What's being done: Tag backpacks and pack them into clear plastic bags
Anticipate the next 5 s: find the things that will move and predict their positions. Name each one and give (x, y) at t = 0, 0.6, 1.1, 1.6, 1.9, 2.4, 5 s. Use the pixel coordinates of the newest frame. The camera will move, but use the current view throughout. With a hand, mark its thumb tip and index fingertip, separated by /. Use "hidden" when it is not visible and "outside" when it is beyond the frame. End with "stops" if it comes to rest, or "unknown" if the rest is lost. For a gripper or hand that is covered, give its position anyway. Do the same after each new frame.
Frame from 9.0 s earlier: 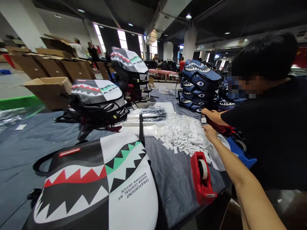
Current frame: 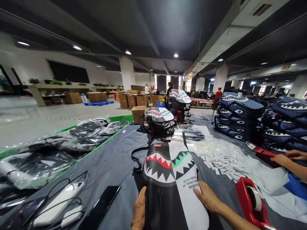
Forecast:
black and white shark-mouth backpack: (172, 188) (172, 183) (166, 176) (178, 174) (174, 178) (172, 178) (169, 183)
left hand: (145, 196)/(148, 187) (144, 229)/outside (182, 216)/(177, 221) (196, 215)/(194, 220) (184, 220)/(178, 210) (188, 217)/(183, 218) outside

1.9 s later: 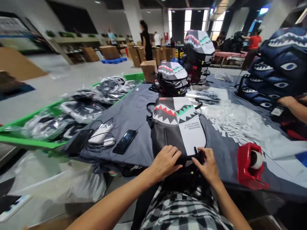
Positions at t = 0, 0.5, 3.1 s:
black and white shark-mouth backpack: (178, 133) (177, 132) (173, 136)
left hand: (183, 162)/(179, 155) (187, 160)/(183, 160) (156, 165)/(152, 169)
right hand: (195, 155)/(198, 148) (191, 155)/(194, 155) (179, 156)/(179, 154)

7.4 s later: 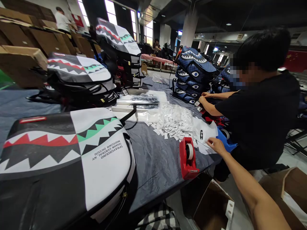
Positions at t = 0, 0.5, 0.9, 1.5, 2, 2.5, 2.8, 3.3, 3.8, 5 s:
black and white shark-mouth backpack: (67, 169) (67, 169) (67, 169) (67, 169) (67, 169) (67, 169) (67, 169) (67, 169) (72, 174) (72, 174)
translucent white wrapping paper sheet: (205, 142) (206, 143) (206, 151) (160, 223) outside outside outside (114, 229) (119, 218) outside
right hand: (206, 142)/(207, 143) (203, 145)/(204, 147) (208, 144)/(211, 149) outside outside outside outside/(114, 222) (115, 203)/(125, 196) (134, 183)/(135, 184) (126, 202)/(118, 207)

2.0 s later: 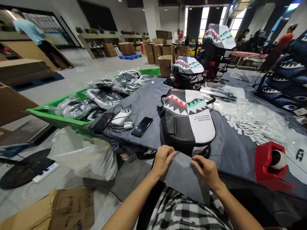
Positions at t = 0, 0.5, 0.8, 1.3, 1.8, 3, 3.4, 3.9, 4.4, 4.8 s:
black and white shark-mouth backpack: (187, 123) (187, 123) (187, 123) (187, 123) (187, 123) (188, 122) (188, 125) (190, 112) (193, 107) (192, 108)
translucent white wrapping paper sheet: (185, 178) (183, 169) (190, 173) (201, 165) (202, 163) (192, 162) (192, 163) (193, 136) (200, 126) (204, 129)
left hand: (176, 151)/(174, 154) (187, 162)/(188, 161) (189, 162)/(187, 160) (187, 161)/(192, 158) (188, 162)/(191, 161) (182, 163)/(185, 160) (182, 161)/(183, 161) (185, 141)/(183, 134) (183, 116)/(188, 119) (183, 134)/(194, 123)
right hand: (193, 163)/(192, 162) (193, 160)/(191, 160) (199, 167)/(200, 162) (205, 151)/(206, 153) (213, 149)/(211, 151) (205, 158)/(201, 156) (200, 161)/(202, 161) (206, 139)/(212, 133) (213, 126)/(222, 126) (218, 122)/(223, 129)

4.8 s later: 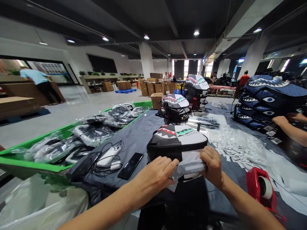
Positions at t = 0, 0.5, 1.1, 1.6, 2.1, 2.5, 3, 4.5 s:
black and white shark-mouth backpack: (177, 146) (176, 147) (172, 150) (171, 154) stops
translucent white wrapping paper sheet: (188, 167) (184, 167) (178, 182) (176, 190) (176, 193) (178, 193) (179, 196) (183, 198)
left hand: (171, 174)/(178, 163) (170, 170)/(173, 168) (169, 191)/(168, 188) (164, 192)/(166, 188) (162, 191)/(163, 193) (165, 197)/(163, 203) (167, 202)/(166, 206) (185, 200)/(179, 211)
right hand: (199, 159)/(203, 165) (199, 160)/(200, 167) (192, 174)/(190, 179) (189, 186)/(185, 185) (191, 185)/(187, 187) (188, 185)/(185, 188) (189, 186)/(189, 189) (192, 186)/(193, 191)

